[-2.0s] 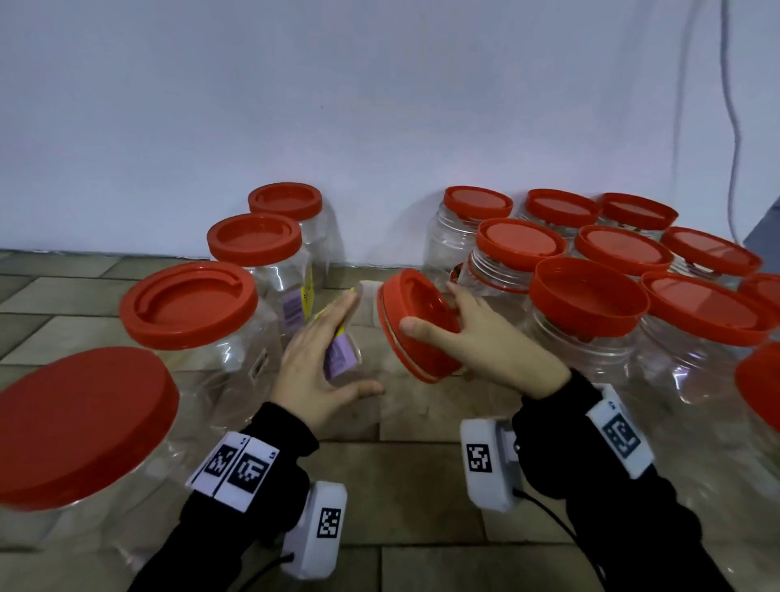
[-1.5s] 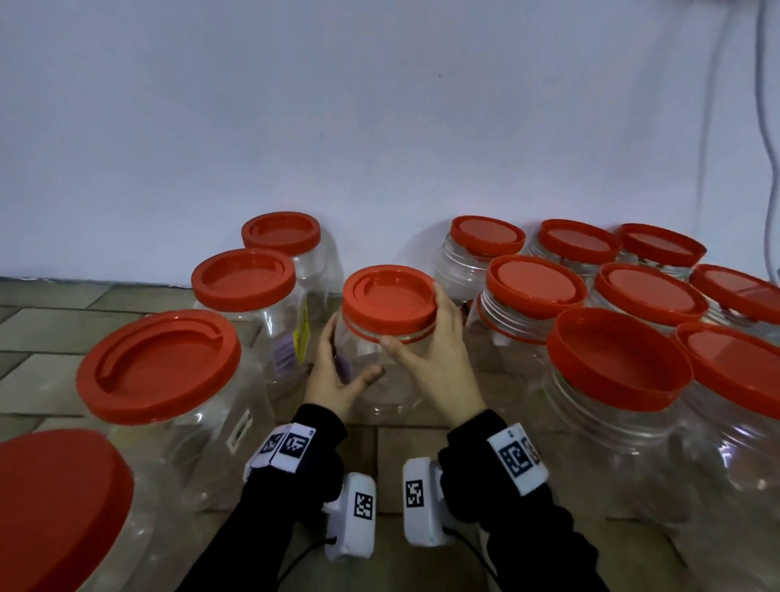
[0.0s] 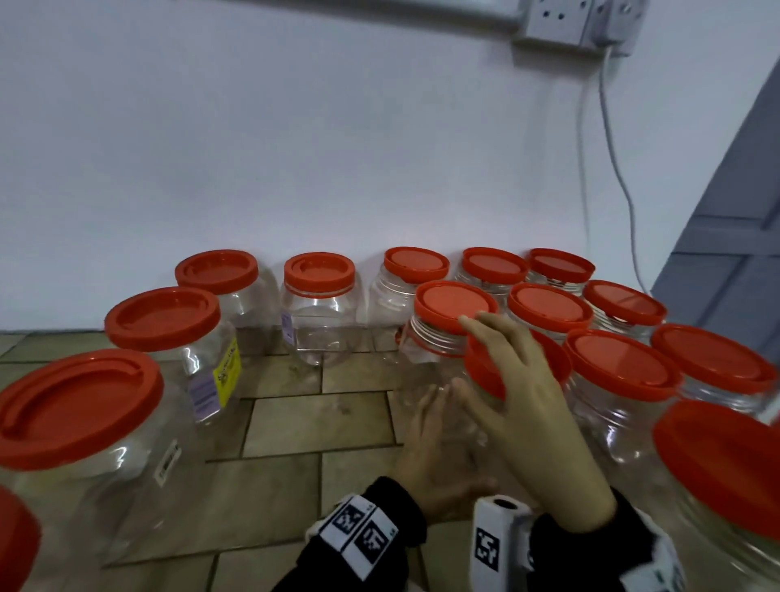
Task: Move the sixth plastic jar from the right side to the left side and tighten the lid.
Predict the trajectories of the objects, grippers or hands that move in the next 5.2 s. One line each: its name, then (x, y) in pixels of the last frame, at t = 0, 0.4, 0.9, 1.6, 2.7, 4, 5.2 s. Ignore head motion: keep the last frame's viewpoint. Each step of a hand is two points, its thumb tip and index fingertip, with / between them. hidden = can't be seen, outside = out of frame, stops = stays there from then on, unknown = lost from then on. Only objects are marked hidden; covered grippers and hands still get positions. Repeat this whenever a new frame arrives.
plain clear plastic jar: (478, 433) (501, 453) (356, 421) (314, 443) (314, 456) (296, 439) (291, 376)
red lid with white sticker: (512, 363) (517, 372) (430, 369) (392, 407) (378, 445) (361, 425) (290, 314)
left hand: (508, 482)/(460, 383) (525, 476)/(460, 378) (383, 482)/(337, 362) (340, 506)/(310, 375) (342, 527)/(333, 387) (331, 509)/(311, 371) (346, 345)/(304, 283)
right hand: (446, 383)/(452, 312) (510, 427)/(498, 398) (475, 355)/(471, 321) (404, 388)/(385, 384) (368, 498)/(366, 374) (347, 453)/(354, 355) (400, 331)/(395, 294)

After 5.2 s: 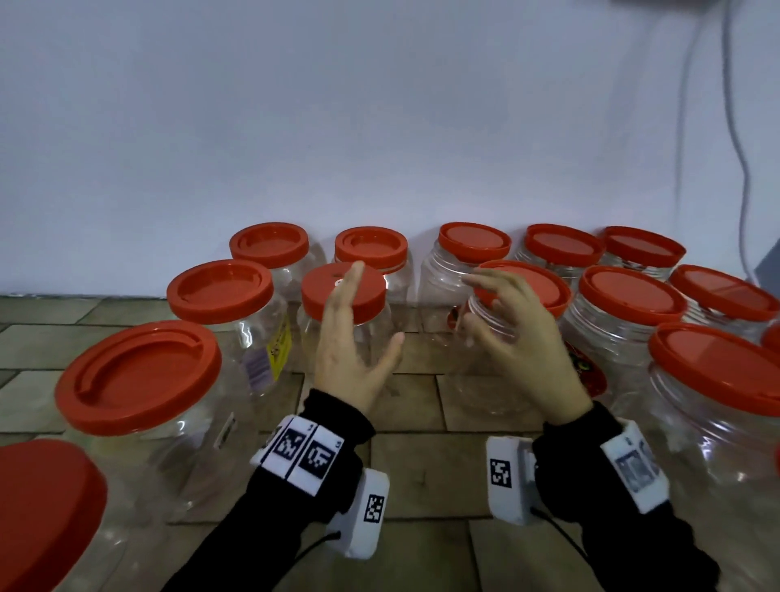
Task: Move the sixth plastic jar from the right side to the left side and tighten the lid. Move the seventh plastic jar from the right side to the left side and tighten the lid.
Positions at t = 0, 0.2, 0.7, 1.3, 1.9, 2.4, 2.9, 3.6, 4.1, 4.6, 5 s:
clear jar with green label and red neck ring: (487, 356) (487, 356) (509, 378) (419, 486) (321, 537) (323, 532) (324, 526) (337, 498) (345, 486) (327, 470) (321, 464)
red lid with folding handle: (526, 283) (526, 283) (529, 307) (499, 380) (422, 447) (423, 470) (419, 476) (429, 462) (426, 458) (407, 431) (402, 426)
left hand: (405, 328)/(361, 260) (464, 339)/(429, 277) (496, 386)/(459, 318) (425, 512)/(390, 369) (357, 548)/(327, 393) (368, 563)/(341, 393) (364, 556)/(344, 389) (385, 550)/(351, 396) (384, 542)/(361, 389) (362, 515)/(334, 370) (363, 512)/(327, 371)
right hand: (463, 316)/(459, 275) (514, 315)/(517, 273) (528, 332)/(535, 304) (506, 334)/(504, 303) (417, 391)/(400, 364) (415, 514)/(428, 347) (419, 550)/(400, 363) (408, 478)/(423, 359) (402, 424)/(421, 371) (371, 395)/(410, 348) (373, 428)/(398, 346)

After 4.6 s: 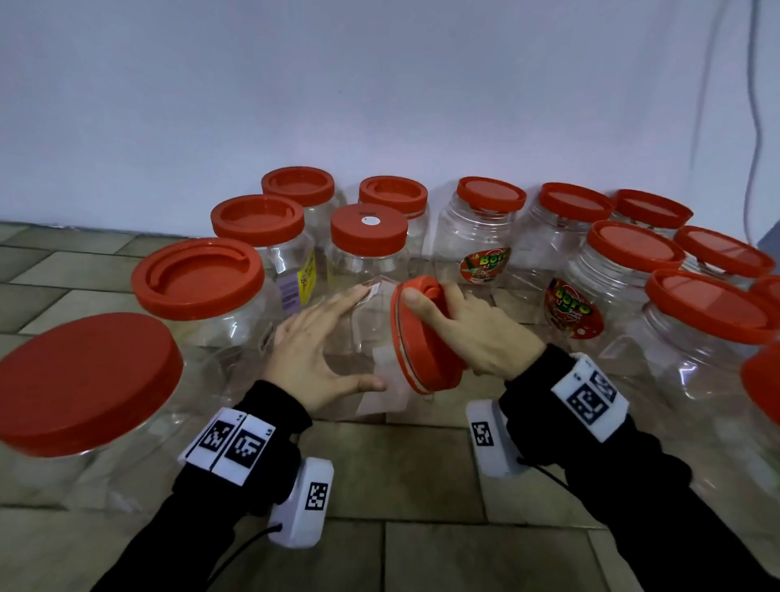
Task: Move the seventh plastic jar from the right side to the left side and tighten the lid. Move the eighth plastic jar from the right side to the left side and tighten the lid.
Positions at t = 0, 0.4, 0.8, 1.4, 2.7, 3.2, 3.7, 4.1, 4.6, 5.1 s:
clear jar with green label and red neck ring: (364, 347) (360, 342) (370, 349) (365, 346) (333, 352) stops
red lid with folding handle: (427, 334) (424, 327) (433, 335) (432, 331) (327, 279) stops
clear jar with red and green label: (478, 245) (478, 245) (478, 245) (478, 245) (478, 245) (478, 245) (473, 238) (480, 261) (530, 359) (417, 526)
red lid with folding handle: (491, 194) (491, 194) (491, 194) (491, 194) (491, 194) (491, 194) (489, 189) (511, 198) (586, 298) (512, 463)
left hand: (390, 386)/(367, 280) (391, 382)/(361, 279) (402, 397)/(372, 287) (398, 385)/(367, 285) (393, 323)/(366, 239) (521, 268)/(484, 228) (489, 258)/(430, 217) (494, 283)/(437, 229) (544, 407)/(491, 279) outside/(422, 385)
right hand: (400, 296)/(429, 276) (401, 322)/(419, 272) (410, 319)/(421, 273) (424, 374)/(435, 255) (426, 309)/(440, 254) (508, 239)/(514, 208) (493, 213)/(496, 187) (521, 211)/(523, 189) (614, 269)/(606, 240) (497, 389)/(471, 360)

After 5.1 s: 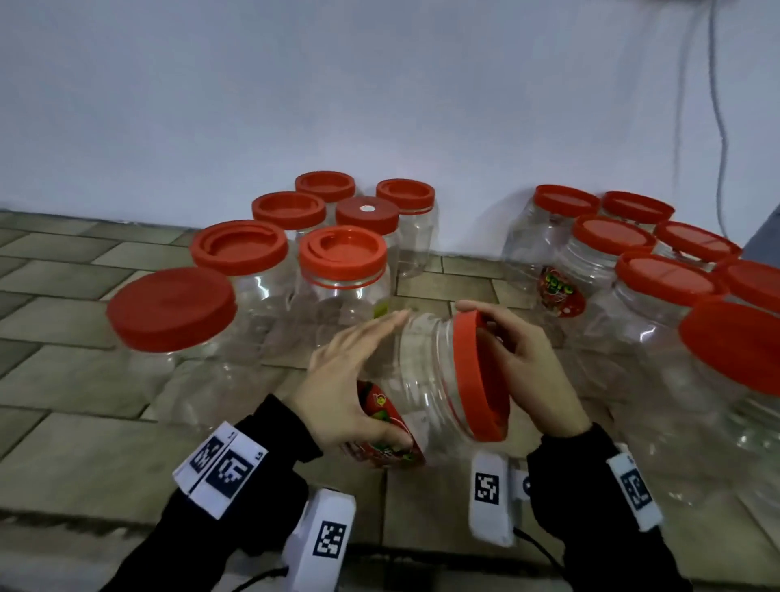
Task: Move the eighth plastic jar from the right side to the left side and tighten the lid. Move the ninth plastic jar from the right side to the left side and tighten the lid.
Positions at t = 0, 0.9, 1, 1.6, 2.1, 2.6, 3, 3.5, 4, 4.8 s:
clear jar with red and green label: (402, 388) (381, 406) (382, 402) (389, 399) (379, 395) (390, 397) (377, 397) (344, 390) (320, 388) (320, 388)
red lid with folding handle: (480, 376) (459, 395) (460, 393) (467, 389) (456, 376) (468, 386) (453, 376) (359, 320) (318, 313) (318, 313)
left hand: (417, 449)/(411, 307) (390, 462)/(393, 322) (393, 453)/(395, 319) (409, 451)/(402, 319) (399, 442)/(386, 314) (407, 450)/(399, 318) (396, 452)/(382, 320) (340, 420)/(293, 321) (302, 377)/(254, 273) (682, 423)/(655, 373)
right hand: (474, 330)/(454, 304) (450, 473)/(455, 310) (457, 471)/(439, 313) (450, 380)/(457, 337) (455, 431)/(443, 307) (458, 423)/(449, 316) (444, 425)/(433, 307) (381, 372)/(399, 304) (394, 364)/(403, 304) outside

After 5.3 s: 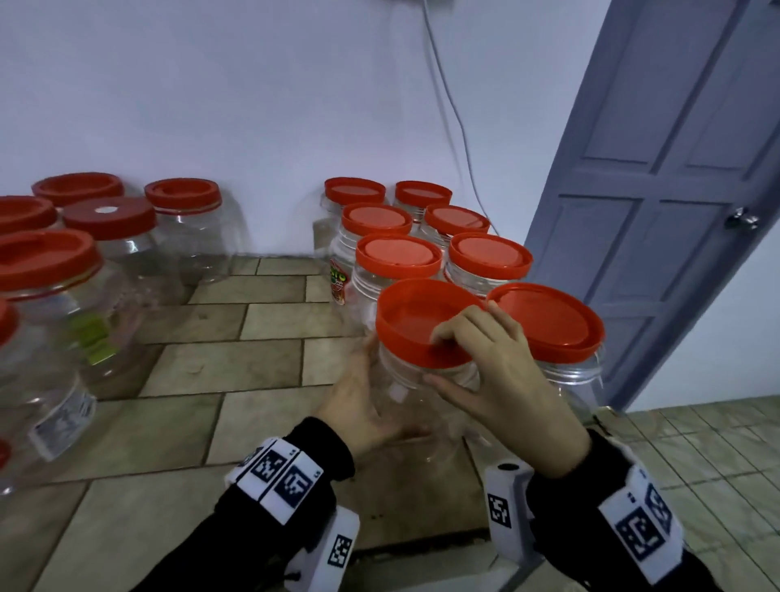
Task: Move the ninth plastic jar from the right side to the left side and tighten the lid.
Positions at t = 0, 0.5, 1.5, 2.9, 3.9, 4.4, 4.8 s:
plain clear plastic jar: (417, 403) (246, 368) (168, 387) (177, 393) (205, 392) (229, 399) (227, 384)
plain flat red lid: (427, 321) (337, 315) (256, 367) (261, 378) (283, 375) (305, 384) (296, 371)
left hand: (435, 432)/(383, 327) (272, 432)/(240, 310) (188, 445)/(203, 315) (187, 450)/(212, 317) (242, 450)/(216, 326) (254, 459)/(248, 332) (255, 438)/(239, 321)
right hand: (425, 373)/(429, 346) (357, 279)/(353, 250) (244, 435)/(219, 300) (255, 452)/(230, 320) (247, 348)/(290, 349) (276, 343)/(302, 343) (277, 334)/(296, 351)

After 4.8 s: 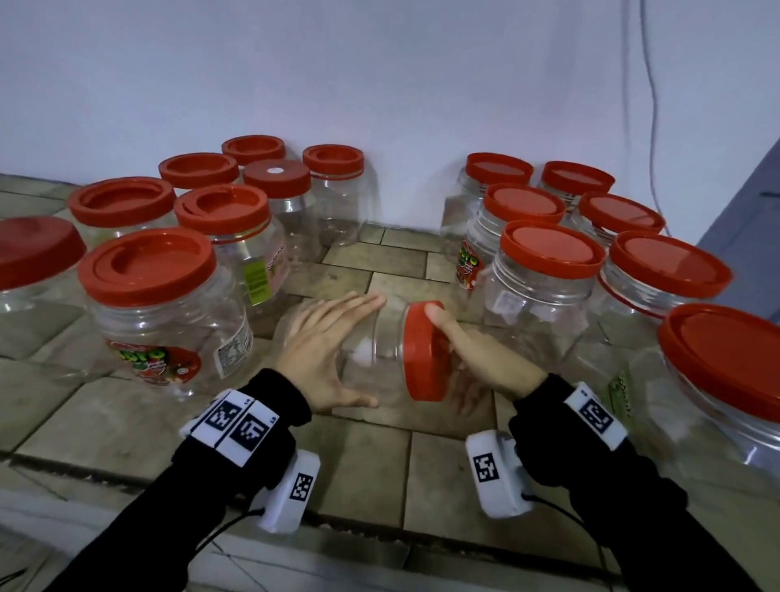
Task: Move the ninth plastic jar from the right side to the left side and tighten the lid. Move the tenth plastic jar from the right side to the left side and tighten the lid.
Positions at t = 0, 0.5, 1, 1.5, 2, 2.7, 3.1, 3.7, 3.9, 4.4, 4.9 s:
plain clear plastic jar: (368, 350) (358, 298) (381, 254) (391, 215) (395, 204) stops
plain flat red lid: (425, 350) (415, 304) (393, 204) (399, 170) stops
clear jar with white label remnant: (536, 311) (536, 311) (536, 311) (536, 311) (536, 311) (509, 325) (403, 263) (371, 265) (372, 263) (377, 263) (385, 268)
red lid with folding handle: (552, 248) (552, 248) (552, 248) (552, 248) (552, 248) (539, 262) (460, 221) (419, 254) (419, 250) (427, 247) (439, 263)
left hand: (388, 407)/(385, 293) (370, 349)/(377, 252) (395, 265)/(354, 214) (401, 219)/(365, 187) (417, 229)/(407, 192) (512, 340)/(485, 252) (406, 301)/(380, 206) (376, 298)/(358, 205) (379, 295)/(359, 203) (379, 290)/(375, 203) (391, 305)/(389, 206)
right hand: (418, 312)/(425, 329) (411, 252)/(421, 270) (375, 230)/(430, 191) (403, 191)/(427, 163) (390, 195)/(411, 151) (511, 298)/(519, 256) (480, 191)/(483, 162) (419, 210)/(408, 204) (421, 204)/(413, 196) (407, 264)/(422, 192) (398, 244)/(432, 209)

